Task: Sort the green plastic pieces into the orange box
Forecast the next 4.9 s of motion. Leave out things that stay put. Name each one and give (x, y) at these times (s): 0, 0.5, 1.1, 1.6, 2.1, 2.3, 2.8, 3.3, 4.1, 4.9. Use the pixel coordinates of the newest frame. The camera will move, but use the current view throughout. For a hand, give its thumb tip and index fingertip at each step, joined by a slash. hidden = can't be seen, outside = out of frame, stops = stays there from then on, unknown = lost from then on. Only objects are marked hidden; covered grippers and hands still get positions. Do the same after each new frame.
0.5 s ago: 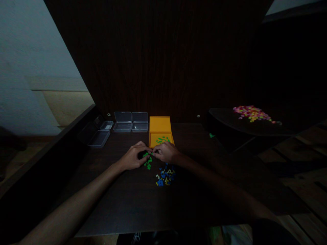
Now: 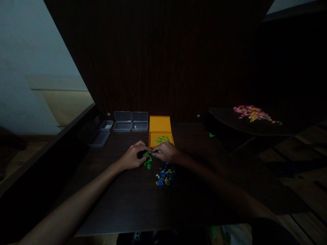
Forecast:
small green plastic piece: (152, 152) (152, 152) (159, 140) hidden hidden hidden hidden hidden hidden hidden
tiny green plastic piece: hidden hidden (157, 153) (157, 153) (157, 153) (157, 153) (157, 153) (157, 155) (169, 137) hidden
right hand: (153, 155)/(151, 154) (153, 156)/(150, 155) (160, 143)/(158, 142) (170, 137)/(168, 137) (171, 135)/(168, 135) (169, 133)/(166, 134) (160, 155)/(155, 154) (158, 157)/(158, 156) (172, 137)/(169, 138) (163, 145)/(159, 145)

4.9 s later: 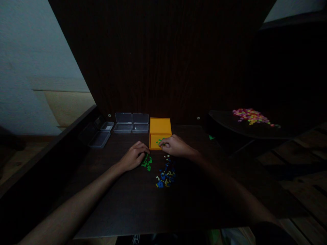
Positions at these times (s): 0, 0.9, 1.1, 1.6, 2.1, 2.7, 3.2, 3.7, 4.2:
right hand: (164, 147)/(159, 147) (154, 162)/(149, 159) (153, 161)/(150, 158) (155, 158)/(151, 157) (155, 159)/(152, 157) (154, 159)/(152, 157) (153, 160)/(152, 156) (154, 162)/(155, 161) (153, 160)/(149, 155)

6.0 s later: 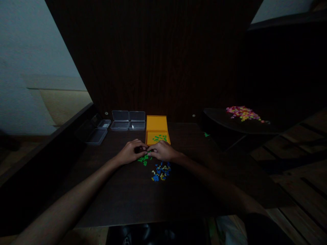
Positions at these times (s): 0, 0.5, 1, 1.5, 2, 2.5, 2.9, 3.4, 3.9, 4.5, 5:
flat green plastic piece: hidden hidden hidden hidden (149, 152) (148, 152) (148, 151) (148, 147) (151, 135) stops
right hand: (148, 155)/(146, 152) (151, 154)/(148, 152) (149, 154)/(145, 152) (151, 155)/(150, 153) (150, 155)/(147, 152) (148, 155)/(147, 152) (148, 154)/(147, 152) (148, 149)/(148, 147) (150, 136)/(151, 135) (153, 134)/(153, 132) (154, 160)/(150, 159)

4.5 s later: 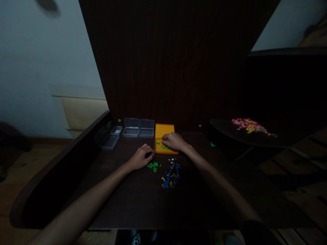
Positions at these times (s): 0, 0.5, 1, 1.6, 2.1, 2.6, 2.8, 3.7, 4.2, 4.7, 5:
left hand: (154, 154)/(156, 155) (154, 160)/(157, 159) (154, 165)/(158, 164) (154, 163)/(157, 161) (153, 159)/(157, 162) (155, 161)/(157, 162) (156, 162)/(157, 163) stops
right hand: (162, 142)/(162, 139) (163, 167)/(159, 166) (162, 165)/(160, 164) (160, 165)/(158, 162) (158, 167)/(157, 165) (159, 166)/(158, 163) (159, 166)/(158, 163) (160, 167)/(160, 164) (159, 165)/(159, 163) stops

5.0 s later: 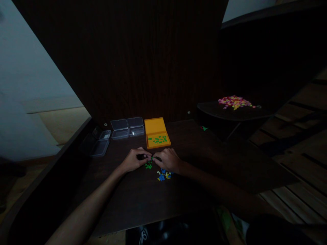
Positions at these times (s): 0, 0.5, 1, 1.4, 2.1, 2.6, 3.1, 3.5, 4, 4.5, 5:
pinch of green plastic pieces: (152, 158) (152, 158) (152, 159) (153, 160) (152, 158) (152, 157) (151, 158) (152, 158) (154, 153) (151, 140) (149, 142)
right hand: (154, 159)/(154, 158) (154, 160)/(153, 158) (154, 160)/(153, 159) (154, 161)/(153, 159) (153, 161)/(153, 159) (152, 162)/(151, 158) (152, 160)/(149, 159) (152, 160)/(151, 160) (154, 155)/(154, 155) (151, 142)/(150, 143) (149, 144)/(148, 142)

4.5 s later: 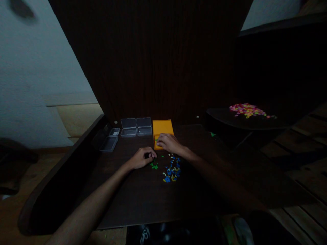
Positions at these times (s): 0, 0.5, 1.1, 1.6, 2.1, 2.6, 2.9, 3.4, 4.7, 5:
tiny green plastic piece: (162, 156) (162, 156) (163, 156) (165, 149) (162, 138) (163, 138) hidden hidden hidden hidden
left hand: (153, 158)/(156, 159) (153, 158)/(157, 158) (153, 158)/(157, 158) (154, 159)/(157, 158) (154, 159)/(157, 158) (154, 157)/(156, 157) (152, 151)/(155, 152) (146, 156)/(152, 152) (148, 158)/(151, 152) (151, 156)/(153, 154)
right hand: (158, 143)/(157, 144) (156, 145)/(154, 143) (163, 158)/(162, 156) (165, 149)/(164, 151) (162, 136)/(162, 138) (163, 137)/(162, 138) (159, 150)/(158, 152) (156, 162)/(154, 161) stops

